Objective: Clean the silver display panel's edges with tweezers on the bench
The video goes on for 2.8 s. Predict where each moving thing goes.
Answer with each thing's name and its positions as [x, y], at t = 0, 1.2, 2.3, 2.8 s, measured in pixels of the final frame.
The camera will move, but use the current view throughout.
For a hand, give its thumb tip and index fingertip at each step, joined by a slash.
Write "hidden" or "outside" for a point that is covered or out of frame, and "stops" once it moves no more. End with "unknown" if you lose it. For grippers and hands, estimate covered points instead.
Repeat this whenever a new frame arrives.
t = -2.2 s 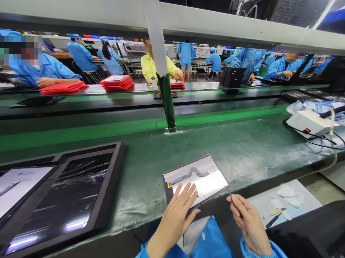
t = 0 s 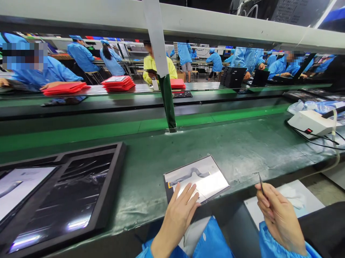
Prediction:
thin metal tweezers: [261, 183] [215, 200] [214, 201] [217, 202]
left hand: [196, 202]/[200, 195] [203, 198]/[206, 201] [201, 190]/[203, 199] [209, 202]/[212, 208]
right hand: [262, 184]/[255, 187] [223, 200]/[219, 208] [217, 204]/[214, 213] [220, 204]/[216, 211]

